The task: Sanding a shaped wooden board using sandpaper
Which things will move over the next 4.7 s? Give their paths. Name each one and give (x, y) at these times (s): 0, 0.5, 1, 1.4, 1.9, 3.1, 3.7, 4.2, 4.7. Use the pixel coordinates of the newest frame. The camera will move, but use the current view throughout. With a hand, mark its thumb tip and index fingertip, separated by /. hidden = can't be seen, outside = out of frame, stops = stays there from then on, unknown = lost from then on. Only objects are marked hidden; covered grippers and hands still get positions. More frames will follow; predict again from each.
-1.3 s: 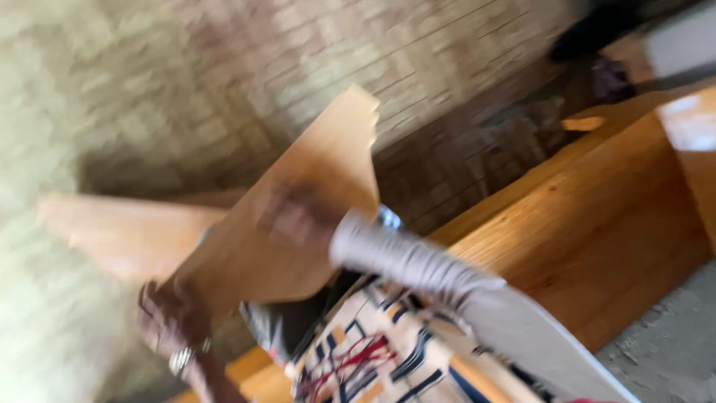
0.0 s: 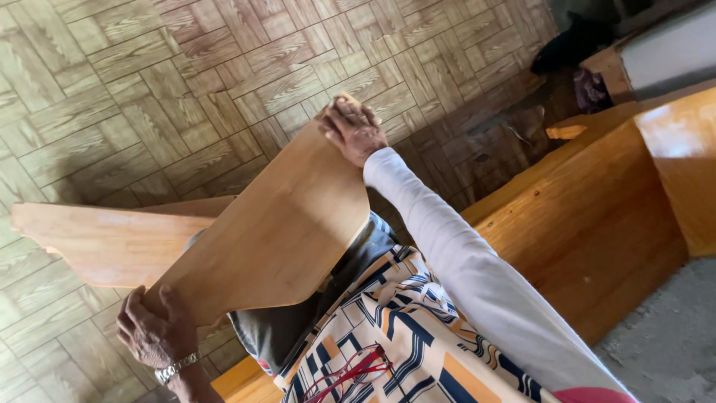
shaped wooden board: (268, 233) (268, 236) (276, 231) (289, 219) (266, 243) (294, 216) (279, 231) (289, 218) (288, 214)
small piece of sandpaper: (341, 114) (285, 190) (311, 159) (183, 302) (340, 133) (215, 276) (360, 114) (315, 245) (307, 223)
left hand: (164, 291)/(139, 291) (148, 298)/(127, 295) (142, 298)/(120, 293) (111, 320)/(138, 290) (121, 315)/(137, 295) (107, 325)/(147, 280) (150, 299)/(133, 298) (215, 254)/(183, 239) (215, 252)/(187, 239)
right hand: (323, 135)/(322, 112) (282, 208)/(272, 182) (297, 177)/(290, 153) (185, 337)/(156, 312) (320, 152)/(321, 129) (209, 308)/(192, 286) (356, 128)/(348, 110) (314, 264)/(297, 245) (296, 248)/(283, 225)

